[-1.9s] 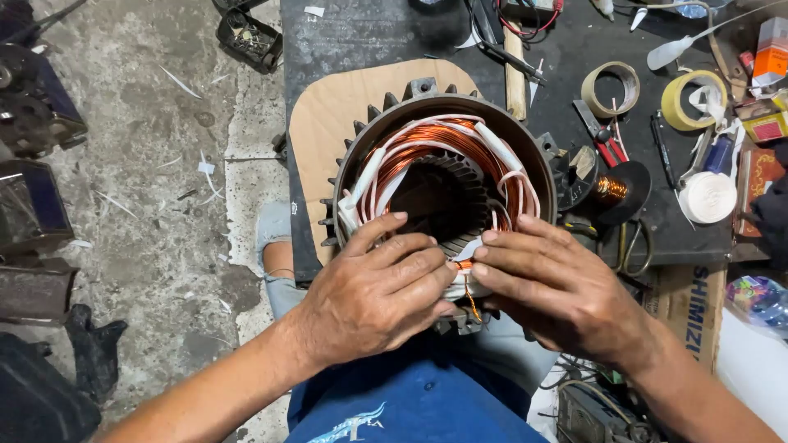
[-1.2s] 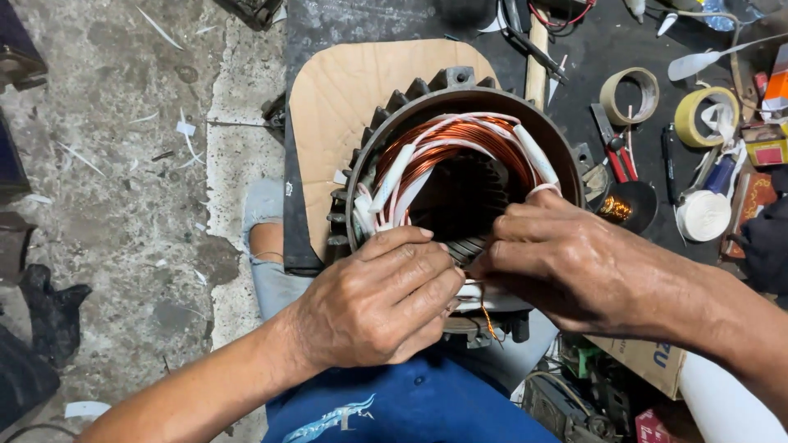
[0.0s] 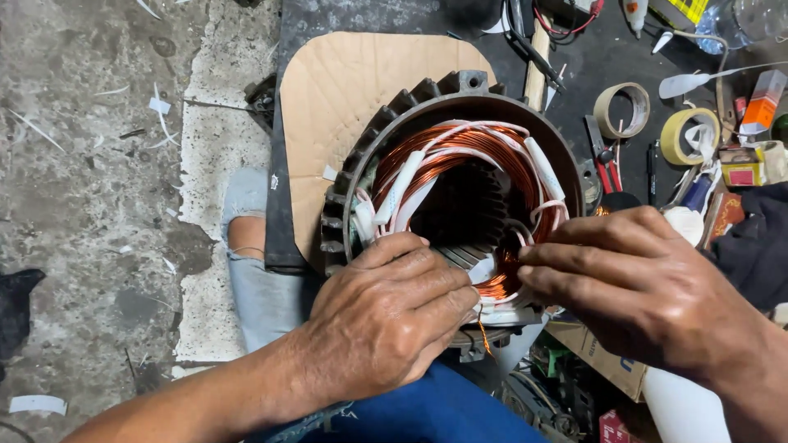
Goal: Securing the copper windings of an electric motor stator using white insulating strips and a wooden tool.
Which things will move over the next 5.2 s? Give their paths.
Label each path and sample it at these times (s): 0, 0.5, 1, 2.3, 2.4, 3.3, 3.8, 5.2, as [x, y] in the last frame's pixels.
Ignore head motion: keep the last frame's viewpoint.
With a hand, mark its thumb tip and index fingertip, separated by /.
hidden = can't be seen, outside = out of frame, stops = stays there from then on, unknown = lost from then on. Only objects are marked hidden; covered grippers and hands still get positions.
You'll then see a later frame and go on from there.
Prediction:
motor stator with copper windings: [456, 207] [451, 203] [457, 207] [477, 207] [472, 204] [446, 210] [424, 211] [417, 208]
flat wooden stick tool: hidden hidden hidden [488, 86] [517, 79] [676, 367] [591, 425] [609, 415]
left hand: [475, 303]/[476, 296] [456, 294]/[480, 287] [470, 280]/[488, 284] [536, 298]/[537, 270] [542, 293]/[538, 265] [540, 366]/[519, 296] [481, 360]/[496, 299] [480, 358]/[505, 300]
right hand: [562, 306]/[523, 273] [555, 298]/[522, 264] [534, 294]/[540, 267] [533, 150]/[536, 139] [568, 129]/[564, 143] [648, 353]/[639, 325] [561, 392]/[574, 371] [572, 344]/[568, 336]

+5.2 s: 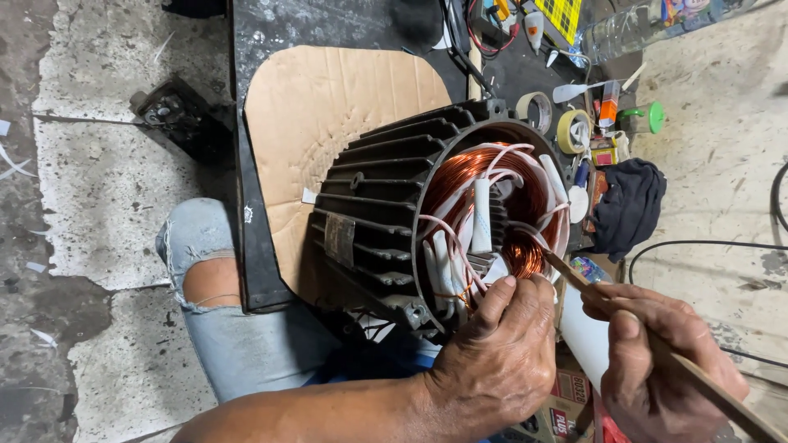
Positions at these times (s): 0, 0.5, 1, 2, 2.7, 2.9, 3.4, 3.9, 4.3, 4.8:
motor stator with copper windings: [446, 219] [448, 217] [444, 215] [450, 215] [452, 217] [453, 216] [465, 218] [484, 221] [470, 217] [459, 231]
flat wooden stick tool: [671, 354] [673, 346] [610, 350] [662, 288] [644, 347] [645, 348] [670, 348] [627, 358] [686, 274] [677, 277]
left hand: [545, 340]/[546, 286] [545, 330]/[547, 282] [542, 331]/[538, 292] [554, 332]/[543, 296] [566, 330]/[538, 312] [566, 324]/[538, 287] [554, 317]/[537, 297] [551, 310]/[540, 309] [549, 316]/[544, 301] [592, 207]/[572, 206]
right hand: [630, 310]/[615, 304] [637, 311]/[628, 296] [598, 319]/[591, 310] [593, 251]/[575, 245] [582, 291]/[576, 278] [588, 291]/[580, 281] [590, 288]/[581, 276] [592, 320]/[574, 294] [607, 249]/[583, 240] [596, 257]/[589, 260]

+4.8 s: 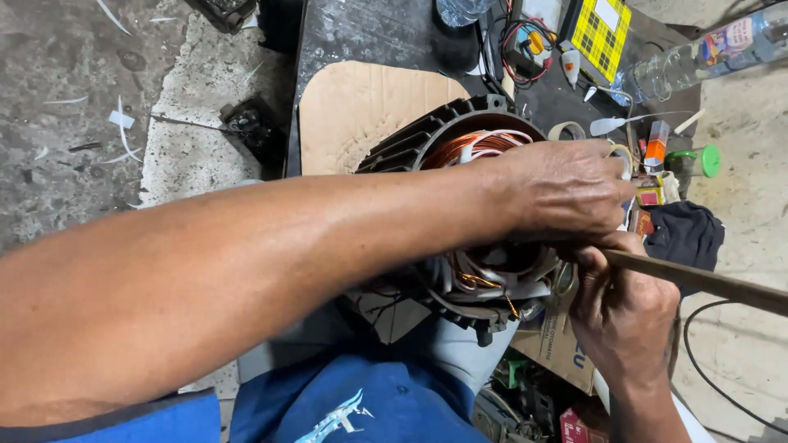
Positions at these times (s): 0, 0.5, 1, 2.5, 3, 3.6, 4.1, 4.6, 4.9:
motor stator with copper windings: [474, 228] [474, 231] [473, 231] [474, 231] [472, 231] [466, 202] [473, 199] [475, 199] [485, 201]
flat wooden stick tool: [677, 273] [654, 288] [639, 284] [617, 325] [594, 327] [586, 377] [628, 349] [675, 330] [490, 273]
left hand: [604, 212]/[584, 211] [579, 209]/[565, 193] [551, 210]/[542, 197] [545, 215]/[554, 207] [544, 211]/[553, 208] [512, 306]/[478, 303] [510, 277]/[504, 279] [511, 284]/[519, 265] [520, 358]/[519, 270]
right hand: [595, 249]/[592, 255] [579, 258]/[566, 244] [581, 255]/[570, 239] [592, 298]/[586, 287] [575, 297]/[563, 287] [562, 321]/[545, 312] [622, 342]/[614, 315] [742, 367]/[676, 338] [551, 298]/[542, 255]

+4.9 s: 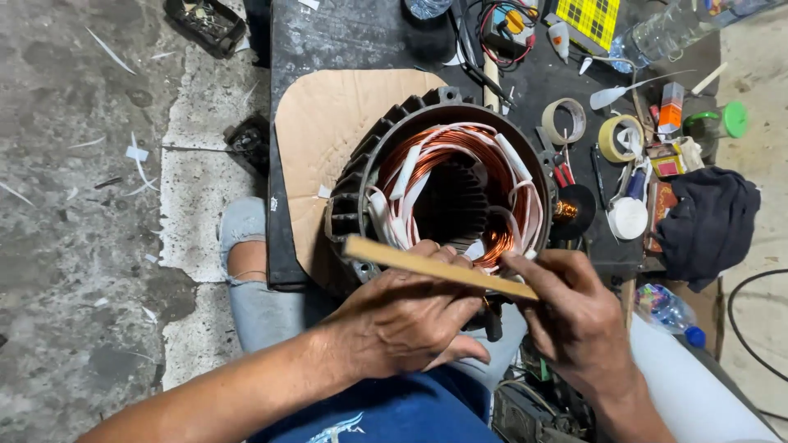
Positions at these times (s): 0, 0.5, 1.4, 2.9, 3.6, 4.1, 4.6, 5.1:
motor stator with copper windings: [446, 203] [465, 205] [449, 225] [456, 226] [459, 223] stops
flat wooden stick tool: [462, 276] [466, 328] [473, 117] [375, 156] [362, 171] [382, 137] [485, 89] [414, 116]
left hand: [491, 364]/[479, 273] [478, 277]/[486, 270] [421, 130]/[435, 148] [403, 190]/[398, 165] [407, 195]/[433, 129] [404, 186]/[418, 190] [402, 183]/[436, 136] [404, 175]/[431, 157]
right hand: [530, 297]/[511, 253] [507, 295]/[500, 268] [482, 171]/[520, 151] [465, 147]/[435, 142] [463, 151]/[428, 143] [488, 158]/[449, 135] [499, 155]/[505, 134] [480, 156]/[468, 134]

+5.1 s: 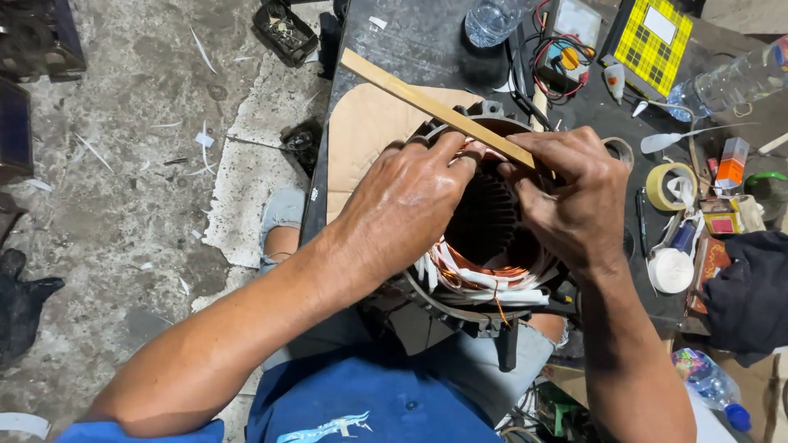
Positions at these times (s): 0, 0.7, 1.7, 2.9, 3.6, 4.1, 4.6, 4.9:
flat wooden stick tool: [456, 121] [462, 116] [509, 90] [432, 129] [439, 154] [617, 74] [512, 101] [509, 111]
left hand: [437, 172]/[465, 160] [430, 182]/[449, 155] [458, 155]/[471, 147] [439, 164]/[465, 152] [453, 187]/[441, 163] [463, 154]/[469, 140] [449, 162]/[461, 134] [449, 203]/[461, 149]
right hand: [513, 165]/[505, 143] [496, 155]/[504, 152] [537, 162]/[524, 138] [502, 158]/[518, 159] [522, 183]/[505, 157] [570, 145]/[558, 129] [539, 135]/[523, 138] [535, 138]/[525, 141]

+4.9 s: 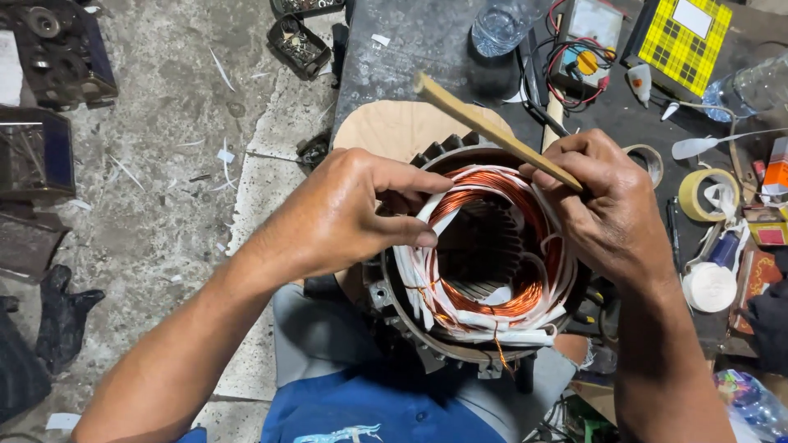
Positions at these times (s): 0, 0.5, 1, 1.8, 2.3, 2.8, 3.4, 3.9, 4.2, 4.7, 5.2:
motor stator with copper windings: [480, 252] [479, 253] [477, 254] [491, 267] [489, 265] [484, 261] [489, 274] [489, 264] [495, 276] [489, 268] [489, 264]
flat wooden stick tool: [507, 140] [490, 155] [485, 158] [601, 227] hidden hidden [593, 351] [593, 351] [593, 351] hidden hidden
left hand: [439, 246]/[452, 187] [446, 223]/[453, 195] [449, 211]/[437, 216] [418, 317]/[427, 279] [432, 283]/[433, 274] [438, 265]/[434, 265] [437, 267]/[457, 178] [434, 253]/[432, 190] [406, 198]/[434, 134] [469, 160]/[479, 168] [451, 163]/[456, 158]
right hand: [535, 170]/[526, 170] [547, 185]/[527, 175] [552, 198]/[528, 177] [606, 285]/[619, 260] [505, 353]/[514, 329] [473, 345]/[464, 321] [450, 343]/[464, 332] [460, 341]/[462, 323] [638, 404]/[655, 336] [626, 399]/[619, 310] [631, 372]/[620, 293]

